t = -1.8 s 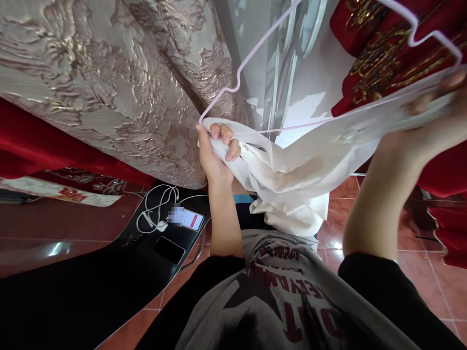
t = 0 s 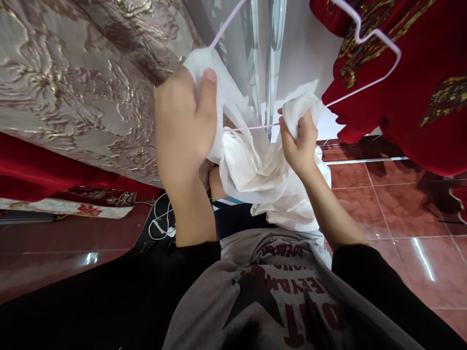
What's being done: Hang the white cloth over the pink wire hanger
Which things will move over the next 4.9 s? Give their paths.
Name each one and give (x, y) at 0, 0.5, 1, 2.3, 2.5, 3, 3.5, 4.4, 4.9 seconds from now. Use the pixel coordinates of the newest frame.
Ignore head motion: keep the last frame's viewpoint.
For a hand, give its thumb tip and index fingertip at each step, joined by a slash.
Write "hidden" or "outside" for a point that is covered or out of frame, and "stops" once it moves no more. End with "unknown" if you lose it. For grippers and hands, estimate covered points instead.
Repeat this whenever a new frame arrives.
white cloth: (269, 167) (270, 170) (284, 161) (284, 161) (287, 160) (288, 159) (277, 167) (271, 168) (269, 175)
pink wire hanger: (290, 60) (271, 54) (270, 48) (269, 49) (270, 48) (275, 46) (282, 48) (270, 48) (284, 56)
left hand: (208, 71)/(202, 103) (190, 78)/(189, 101) (186, 77)/(173, 102) (193, 72)/(187, 105) (195, 72)/(187, 105) (199, 74)/(197, 101) (207, 76)/(182, 103) (189, 71)/(188, 82) (248, 138)/(208, 118)
right hand: (285, 121)/(279, 112) (334, 104)/(341, 116) outside/(379, 60) unknown

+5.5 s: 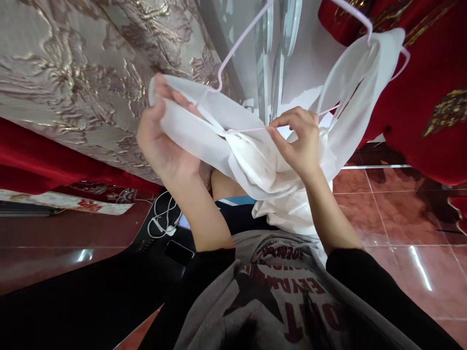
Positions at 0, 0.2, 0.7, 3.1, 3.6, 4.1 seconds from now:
white cloth: (276, 175) (277, 173) (284, 172) (291, 176) (290, 178) (289, 181)
pink wire hanger: (299, 62) (297, 62) (280, 64) (294, 62) (296, 64) (288, 63)
left hand: (162, 103)/(153, 83) (174, 134)/(171, 120) (216, 129)/(227, 134) stops
right hand: (268, 128)/(273, 129) (268, 129)/(272, 130) (333, 123)/(341, 107) outside/(411, 76) outside/(443, 104) (447, 64)/(381, 85)

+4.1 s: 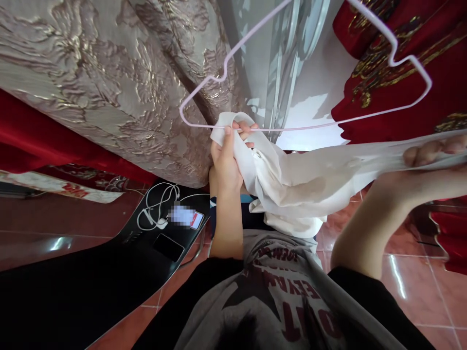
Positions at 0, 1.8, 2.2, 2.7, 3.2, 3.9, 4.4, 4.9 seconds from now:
white cloth: (296, 183) (306, 169) (290, 170) (286, 172) (283, 172) (285, 178) stops
left hand: (231, 124)/(238, 129) (223, 67)/(222, 87) unknown
right hand: (458, 88)/(391, 100) (425, 75)/(432, 82) (386, 96)/(395, 71) unknown

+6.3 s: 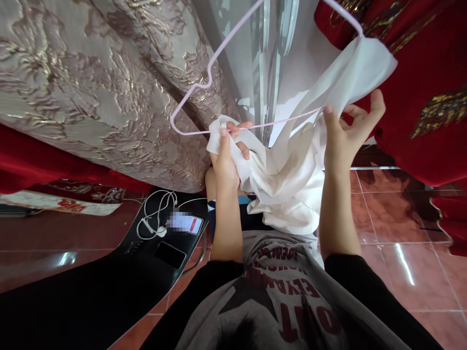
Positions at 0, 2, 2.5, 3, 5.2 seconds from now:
white cloth: (288, 170) (287, 171) (277, 180) (275, 178) (268, 171)
pink wire hanger: (287, 62) (279, 66) (298, 63) (300, 65) (293, 66)
left hand: (223, 126)/(236, 134) (214, 127)/(228, 136) (226, 127)/(237, 136) (191, 129)/(208, 140) (193, 122)/(196, 92)

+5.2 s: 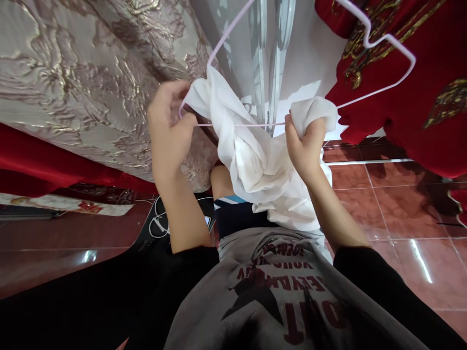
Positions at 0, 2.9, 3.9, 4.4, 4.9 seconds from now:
white cloth: (271, 167) (293, 161) (280, 162) (275, 167) (277, 169)
pink wire hanger: (293, 58) (289, 47) (286, 45) (287, 55) (287, 56)
left hand: (196, 122)/(198, 92) (193, 93)/(197, 105) (208, 63)/(196, 100) (215, 120)/(187, 102) (240, 109)/(233, 118)
right hand: (287, 116)/(289, 125) (400, 26)/(411, 32) (332, 93)/(314, 85) (275, 126)/(274, 124) (274, 121)/(280, 126)

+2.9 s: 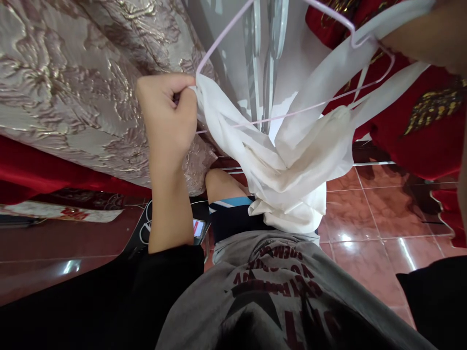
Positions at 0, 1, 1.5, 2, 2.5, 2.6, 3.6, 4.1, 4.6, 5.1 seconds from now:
white cloth: (288, 165) (276, 167) (271, 172) (273, 173) (274, 173) (276, 173) (284, 174) (287, 172) (285, 174) (278, 176)
pink wire hanger: (283, 58) (281, 57) (281, 65) (281, 67) (288, 67) (286, 67) (278, 68) (281, 65) (283, 67) (300, 63)
left hand: (190, 98)/(194, 110) (206, 71)/(193, 106) (212, 126)/(184, 107) (236, 115)/(229, 123) (133, 115)/(147, 98) (171, 133)/(178, 123) (217, 127)/(230, 136) (215, 127)/(226, 138) (218, 125)/(230, 139) (231, 147)/(236, 146)
right hand: (383, 44)/(393, 50) (324, 103)/(307, 94) (271, 132)/(269, 129) (269, 126)/(275, 132) (272, 128)/(279, 131) (271, 127)/(277, 130) (337, 111)/(334, 126) unknown

